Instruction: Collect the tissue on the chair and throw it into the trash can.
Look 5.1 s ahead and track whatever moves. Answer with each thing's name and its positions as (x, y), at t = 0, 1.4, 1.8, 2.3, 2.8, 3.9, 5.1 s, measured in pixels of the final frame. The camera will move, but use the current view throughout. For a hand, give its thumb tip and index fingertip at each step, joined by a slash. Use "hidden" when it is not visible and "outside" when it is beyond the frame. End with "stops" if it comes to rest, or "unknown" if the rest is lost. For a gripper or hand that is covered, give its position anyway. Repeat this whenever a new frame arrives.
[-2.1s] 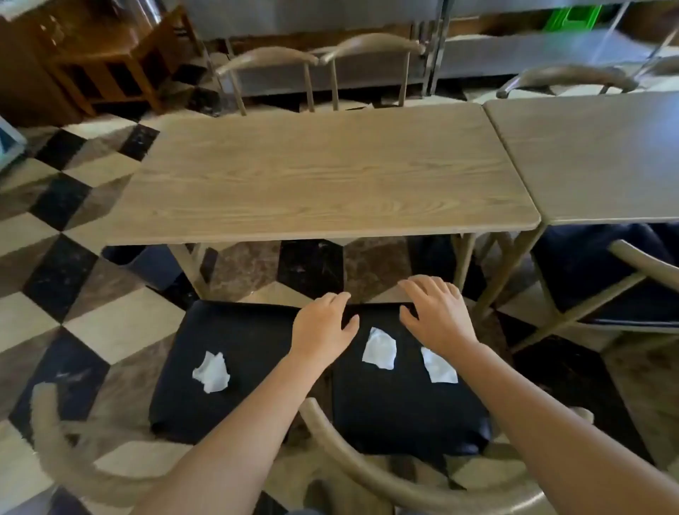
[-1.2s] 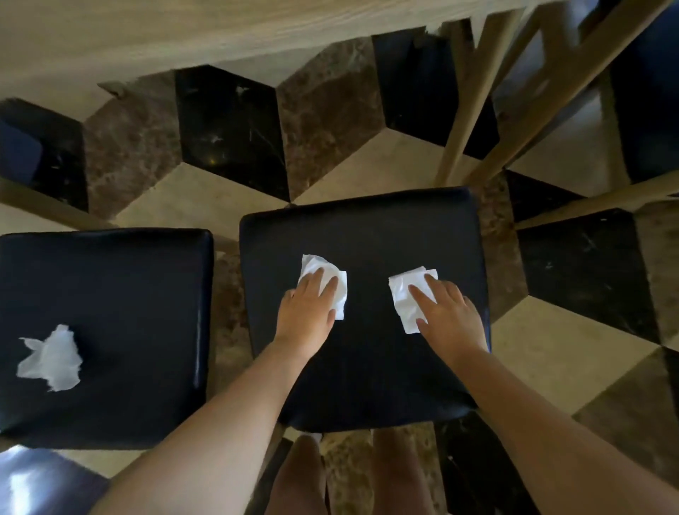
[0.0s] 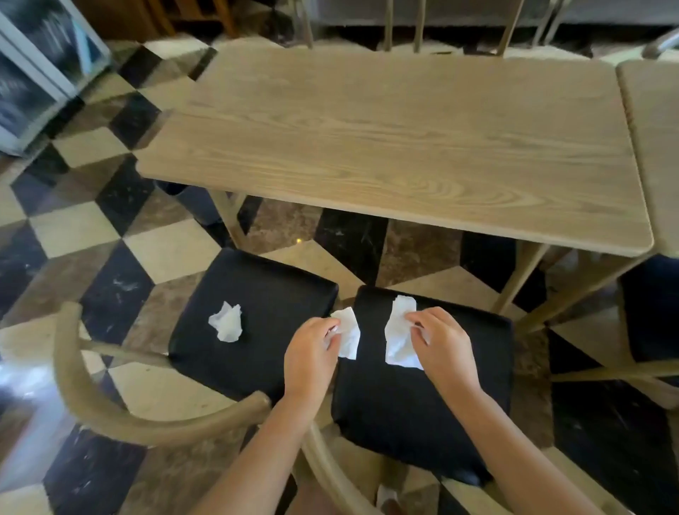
white tissue: (346, 332) (3, 302) (54, 303) (101, 303) (136, 303) outside (15, 117)
white tissue: (402, 333) (24, 287) (65, 278) (124, 293) (140, 305) outside (17, 118)
crumpled white tissue: (226, 322) (226, 322) (226, 321) (225, 321) (239, 329) (21, 249) (61, 112)
left hand: (338, 333)/(338, 319) (14, 283)/(12, 279) (60, 268)/(59, 263) (120, 287)/(113, 281) (133, 300)/(132, 295) outside (7, 114)/(13, 113)
right hand: (416, 326)/(408, 317) (24, 283)/(23, 274) (69, 269)/(53, 258) (218, 324)/(224, 305) (237, 335)/(235, 323) outside/(5, 240) (54, 109)/(59, 111)

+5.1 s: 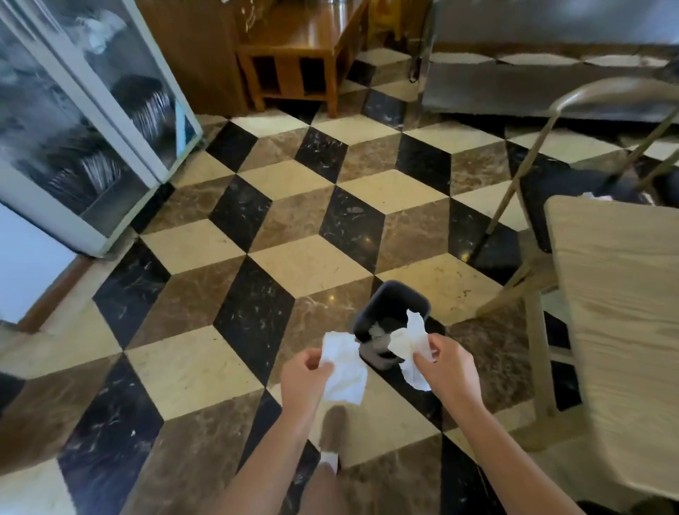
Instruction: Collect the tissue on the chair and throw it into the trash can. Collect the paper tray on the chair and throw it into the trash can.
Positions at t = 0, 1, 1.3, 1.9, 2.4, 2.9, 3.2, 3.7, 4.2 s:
white tissue: (343, 367) (373, 318) hidden hidden hidden hidden hidden hidden hidden
white tissue: (344, 367) (386, 329) hidden hidden hidden hidden hidden hidden hidden
crumpled white tissue: (412, 348) (399, 317) (391, 295) hidden hidden hidden hidden hidden hidden
left hand: (329, 364)/(333, 356) (373, 322)/(373, 318) (378, 296)/(377, 292) (332, 211)/(327, 204) (268, 148)/(267, 143) (302, 100)/(303, 96) (355, 59)/(354, 61) (425, 21)/(426, 22) outside/(508, 1)
right hand: (418, 352)/(421, 352) (397, 322)/(398, 319) (399, 295)/(398, 294) (353, 206)/(356, 203) (288, 146)/(297, 137) (313, 107)/(323, 102) (368, 65)/(376, 60) (435, 25)/(442, 22) (515, 3)/(526, 1)

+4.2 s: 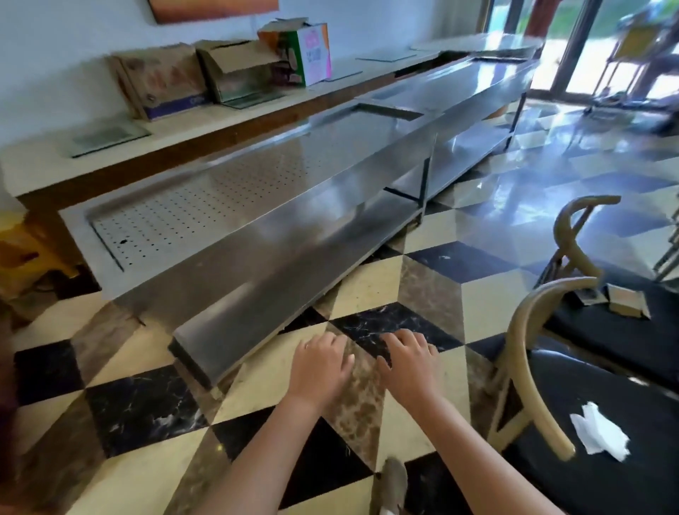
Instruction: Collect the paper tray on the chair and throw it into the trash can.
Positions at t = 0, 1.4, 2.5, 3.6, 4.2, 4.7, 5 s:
plain brown cardboard piece: (628, 301) (628, 301) (628, 301) (619, 294) outside outside (664, 245)
brown paper tray with a round hole: (590, 295) (590, 295) (590, 295) (581, 293) (658, 247) (669, 225) (658, 259)
left hand: (353, 350)/(346, 340) (568, 168)/(571, 166) (660, 247)/(668, 254) (630, 294)/(636, 295) outside outside (671, 252)/outside
right hand: (377, 352)/(382, 331) (575, 179)/(586, 177) (641, 261)/(654, 274) (580, 301)/(583, 298) (657, 252)/(657, 252) (670, 237)/(672, 227) (678, 273)/(678, 269)

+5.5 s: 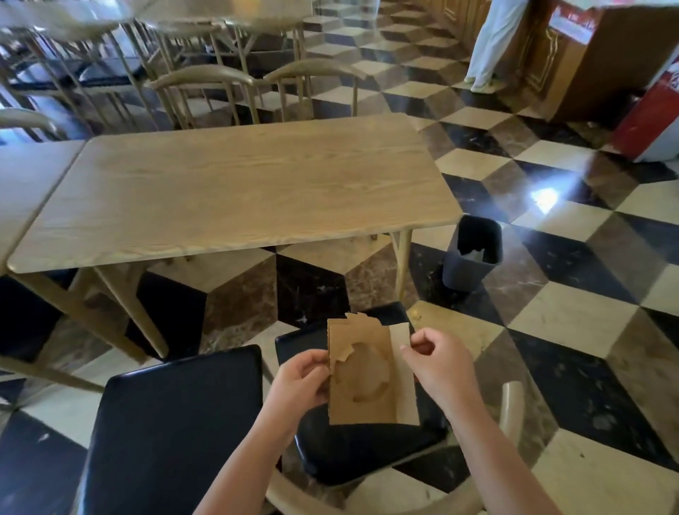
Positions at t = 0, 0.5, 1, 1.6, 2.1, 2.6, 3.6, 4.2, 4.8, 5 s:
crumpled white tissue: (361, 376) (361, 376) hidden hidden hidden hidden (355, 380) (368, 352) (501, 327) (589, 335)
plain brown cardboard piece: (355, 366) (366, 355) (382, 358) (378, 337) (369, 343) (352, 333) (288, 371) (309, 357) (435, 329) (521, 323)
brown paper tray with a round hole: (371, 372) (376, 348) (382, 344) (373, 342) (369, 344) (360, 350) (306, 384) (328, 365) (461, 353) (545, 350)
left hand: (325, 366)/(341, 360) (367, 339)/(376, 342) (380, 328)/(387, 334) (364, 344)/(354, 335) (364, 349)/(358, 335) (328, 339)/(331, 334) (288, 382)/(287, 379) (309, 364)/(308, 361) (434, 339)/(433, 333) (517, 332)/(514, 324)
right hand: (400, 344)/(403, 349) (374, 329)/(379, 334) (383, 318)/(388, 320) (386, 309)/(387, 309) (385, 319)/(372, 325) (369, 319)/(380, 327) (367, 391)/(354, 374) (380, 351)/(376, 347) (517, 329)/(519, 321) (607, 336)/(607, 324)

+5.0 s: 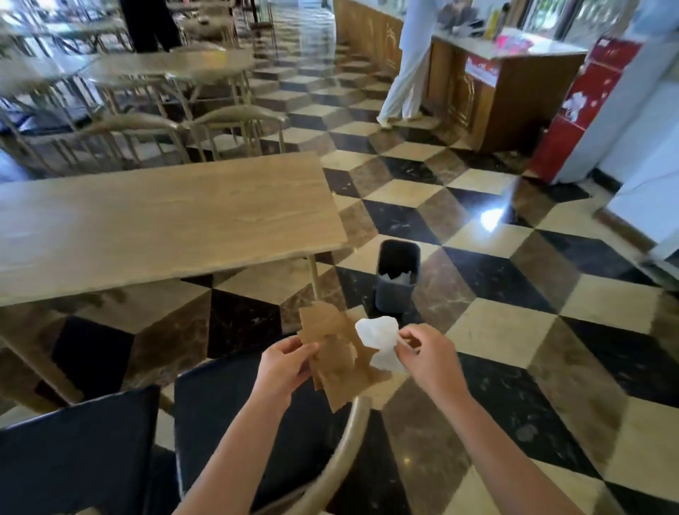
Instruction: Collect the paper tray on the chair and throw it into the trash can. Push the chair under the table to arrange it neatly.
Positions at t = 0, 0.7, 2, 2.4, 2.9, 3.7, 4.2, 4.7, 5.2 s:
crumpled white tissue: (381, 341) (470, 259) (413, 227) (399, 255) (403, 226) hidden hidden hidden hidden
plain brown cardboard piece: (323, 334) (422, 254) (397, 234) (389, 263) (398, 236) hidden hidden hidden hidden
brown paper tray with a round hole: (339, 358) (440, 271) (407, 236) (394, 263) (401, 236) hidden hidden hidden hidden
left hand: (316, 343)/(316, 336) (423, 259)/(419, 258) (398, 237)/(399, 234) (390, 263)/(388, 263) (396, 237)/(391, 237) (382, 219)/(366, 220) (382, 354)/(356, 358) outside outside
right hand: (391, 340)/(397, 329) (479, 257)/(481, 250) (419, 226)/(419, 227) (404, 252)/(404, 252) (407, 228)/(406, 227) (385, 209)/(374, 205) (381, 332)/(359, 323) outside/(231, 510) outside

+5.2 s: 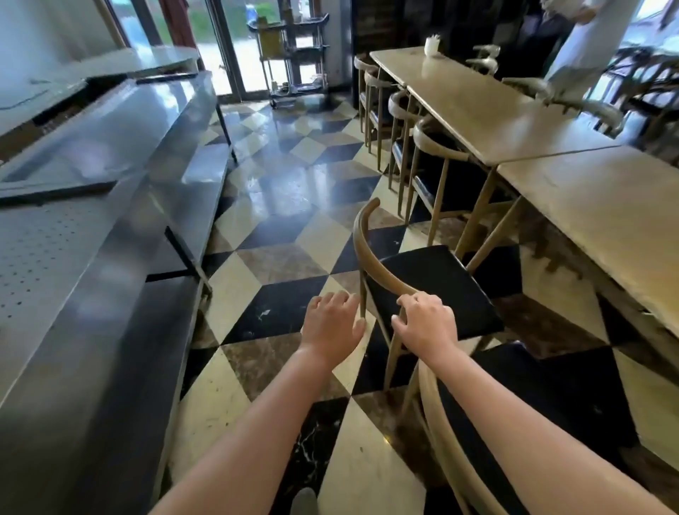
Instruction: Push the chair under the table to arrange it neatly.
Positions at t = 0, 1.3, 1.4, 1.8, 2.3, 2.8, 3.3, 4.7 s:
wooden chair with black seat: (430, 294) (430, 294) (430, 294) (416, 291) (425, 290) (462, 280) (487, 273) (514, 265)
left hand: (364, 316)/(357, 297) (349, 228)/(359, 223) (349, 232)/(363, 226) (352, 234)/(367, 233) (368, 232)/(380, 236) (411, 222)/(423, 225) (447, 211)/(454, 214) (489, 203)/(500, 201)
right hand: (390, 311)/(398, 304) (356, 243)/(370, 238) (354, 247)/(373, 239) (354, 256)/(370, 252) (374, 247)/(386, 249) (418, 241)/(430, 242) (450, 235)/(464, 232) (502, 212)/(516, 212)

